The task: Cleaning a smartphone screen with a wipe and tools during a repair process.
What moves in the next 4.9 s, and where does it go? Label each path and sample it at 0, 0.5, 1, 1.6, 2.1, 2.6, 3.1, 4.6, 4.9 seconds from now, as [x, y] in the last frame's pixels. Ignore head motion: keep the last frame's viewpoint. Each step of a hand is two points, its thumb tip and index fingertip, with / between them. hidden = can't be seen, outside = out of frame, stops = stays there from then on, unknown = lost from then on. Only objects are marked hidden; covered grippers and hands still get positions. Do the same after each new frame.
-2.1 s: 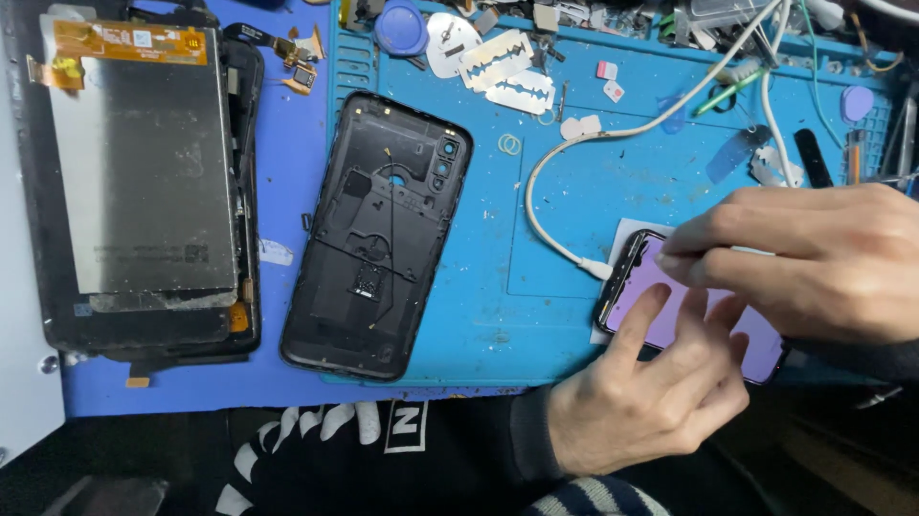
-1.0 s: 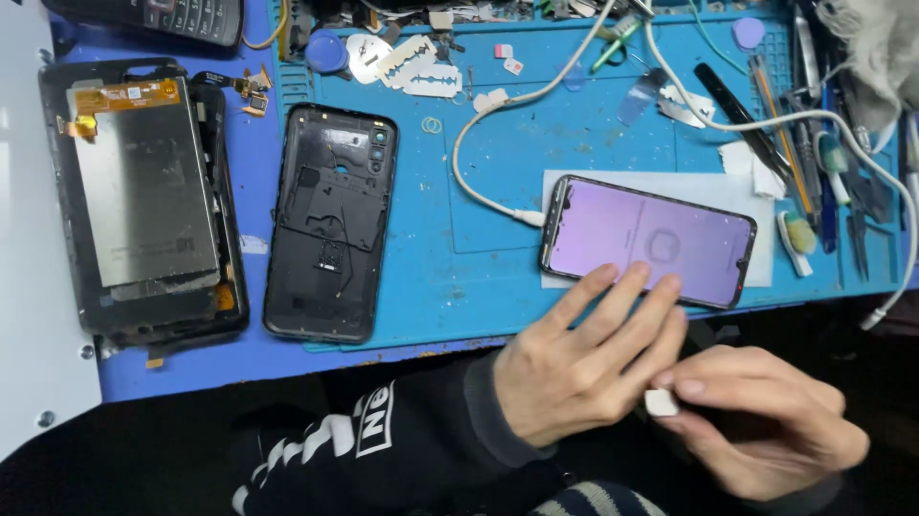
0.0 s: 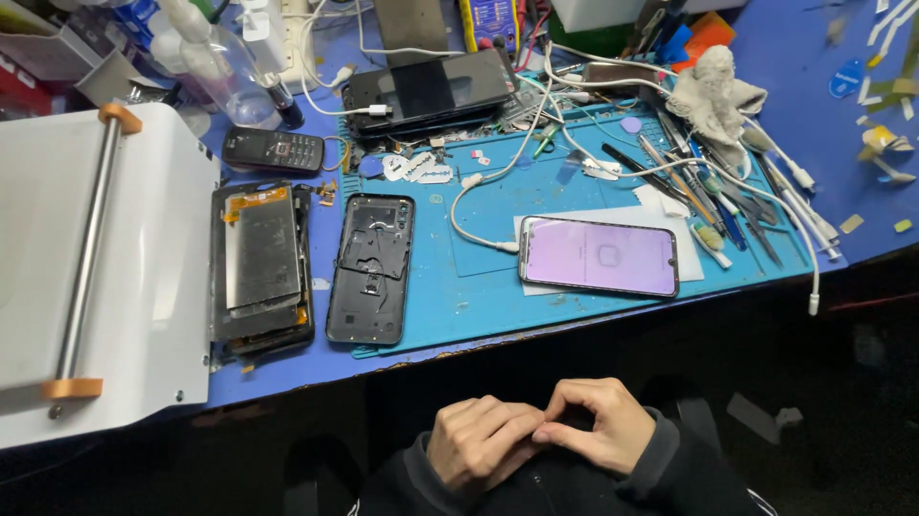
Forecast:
green and white toothbrush: [722, 201] [722, 201] [722, 201] [783, 197] [602, 253] [747, 256] [646, 282] [692, 278] [745, 235]
left hand: [538, 441]/[539, 410] [539, 426]/[536, 412] [542, 425]/[539, 410] [535, 426]/[533, 408] stops
right hand: [539, 437]/[551, 424] [696, 318]/[690, 310] [743, 220]/[758, 216] [778, 224]/[786, 223] [627, 265]/[637, 256] [723, 273]/[741, 280] [699, 274]/[713, 268] [724, 279]/[736, 270] [729, 274]/[742, 268]

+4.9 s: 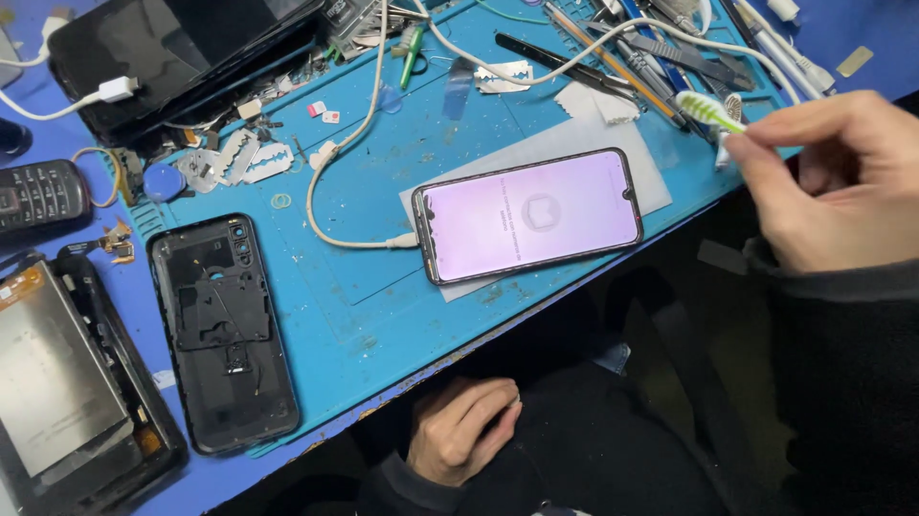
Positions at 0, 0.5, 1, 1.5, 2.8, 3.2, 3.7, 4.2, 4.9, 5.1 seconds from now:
small folded white wipe: hidden hidden hidden hidden hidden [505, 387] [512, 392] [568, 245] [501, 390] [489, 403]
green and white toothbrush: [721, 119] [705, 126] [678, 136] [740, 73] [626, 113] stops
left hand: [515, 408]/[509, 391] [516, 409]/[510, 391] [518, 409]/[512, 390] [518, 407]/[512, 389] [508, 407]/[505, 387] [499, 401]/[497, 383] [499, 398]/[494, 385] [497, 401]/[499, 391] [477, 408]/[466, 402] [468, 442]/[475, 418]
right hand: [708, 181]/[724, 168] [694, 176]/[716, 168] [682, 165]/[708, 161] [786, 125]/[799, 109] [551, 377]/[551, 357] [512, 410]/[510, 378] [525, 404]/[513, 381] [581, 269]/[583, 216] [521, 391]/[528, 376] [512, 410]/[514, 399]

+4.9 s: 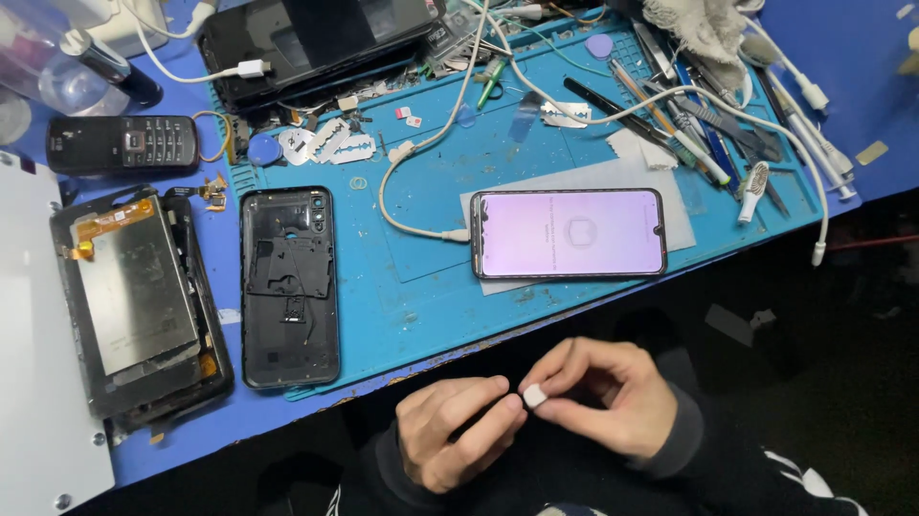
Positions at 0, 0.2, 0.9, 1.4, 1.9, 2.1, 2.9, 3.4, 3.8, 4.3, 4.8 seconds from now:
small folded white wipe: [534, 396] [525, 403] [716, 261] [723, 212] [746, 248] [776, 218] [548, 207] [497, 254] [493, 256] [493, 254] [484, 256]
left hand: [516, 405]/[511, 394] [505, 433]/[522, 408] [590, 409]/[607, 390] [552, 401]/[571, 365] [553, 397]/[569, 377] [548, 385]/[565, 348] [530, 329]/[536, 274] [548, 325]/[537, 291] [542, 321]/[538, 296] [550, 335]/[534, 304] [552, 339]/[531, 309]
right hand: [552, 399]/[562, 387] [541, 417]/[544, 406] [730, 277]/[741, 240] [735, 227]/[734, 190] [762, 263]/[770, 226] [788, 236]/[796, 204] [569, 211]/[550, 188] [528, 257]/[499, 240] [520, 263]/[491, 245] [521, 256]/[482, 243] [507, 256]/[474, 248]

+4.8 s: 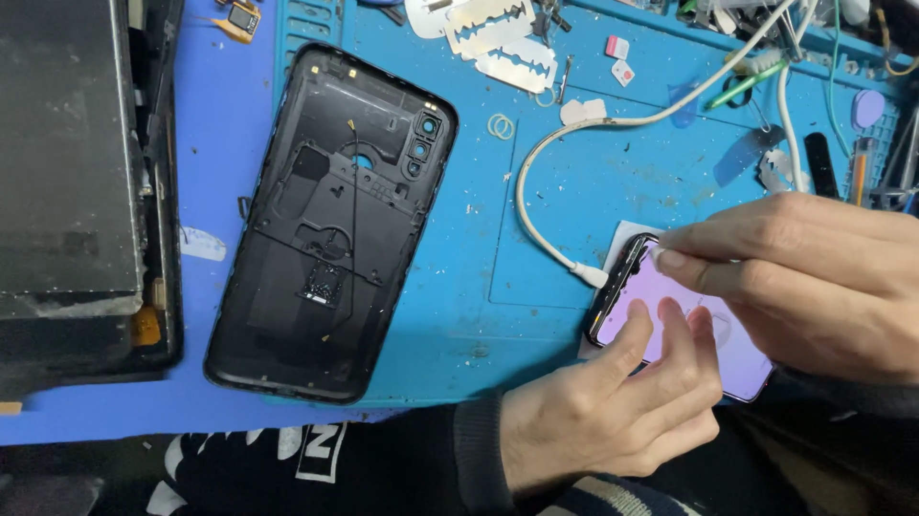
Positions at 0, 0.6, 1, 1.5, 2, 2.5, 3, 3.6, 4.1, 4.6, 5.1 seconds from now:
small folded white wipe: [659, 257] [670, 263] [647, 251] [666, 258] [665, 258] [653, 258] [644, 260] [656, 261] [651, 267] [647, 262] [640, 263]
left hand: [688, 406]/[677, 355] [695, 402]/[684, 360] [688, 393]/[671, 370] [685, 401]/[667, 371] [690, 400]/[669, 381] [688, 387]/[669, 375] [688, 392]/[670, 374] [695, 394]/[678, 380] [686, 404]/[670, 382] [687, 406]/[669, 382] [686, 406]/[672, 372]
right hand: [683, 270]/[668, 248] [715, 281]/[695, 256] [714, 276]/[687, 243] [716, 283]/[703, 256] [719, 291]/[702, 255] [713, 288]/[698, 257] [708, 289]/[693, 257] [719, 301]/[702, 266] [720, 308]/[683, 263] [724, 308]/[684, 254] [718, 295]/[683, 259]

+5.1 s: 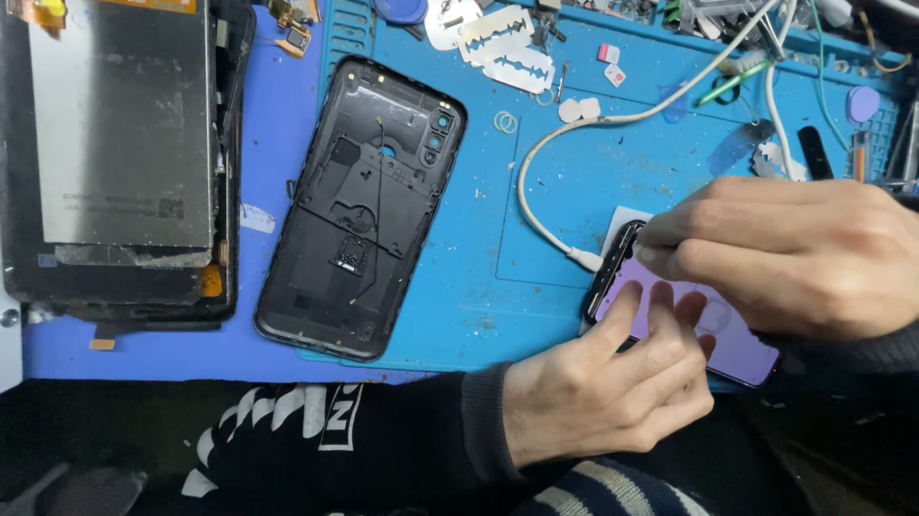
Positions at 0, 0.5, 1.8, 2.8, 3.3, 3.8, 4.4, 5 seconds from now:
small folded white wipe: [639, 252] [641, 251] [654, 255] [655, 259] [653, 255] stops
left hand: [680, 384]/[667, 352] [682, 383]/[669, 352] [678, 379]/[674, 352] [672, 390]/[670, 359] [673, 393]/[685, 353] [689, 392]/[712, 341] [688, 392]/[708, 346] [676, 388]/[680, 349]

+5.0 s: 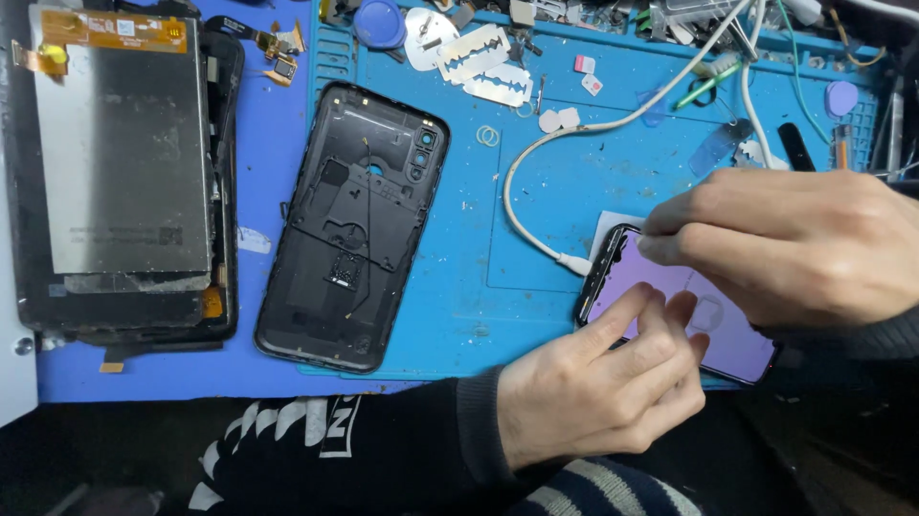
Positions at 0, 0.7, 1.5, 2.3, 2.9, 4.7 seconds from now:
small folded white wipe: [645, 245] [638, 247] [638, 249] [676, 255] [649, 254] [870, 390]
left hand: [668, 382]/[670, 342] [668, 370]/[661, 356] [665, 376]/[660, 356] [667, 387]/[674, 349] [683, 389]/[717, 345] [687, 389]/[732, 357]
right hand: [688, 259]/[654, 236] [699, 270]/[662, 244] [696, 273]/[668, 246] [726, 272]/[694, 251] [669, 271]/[664, 253] [848, 420]/[835, 388]

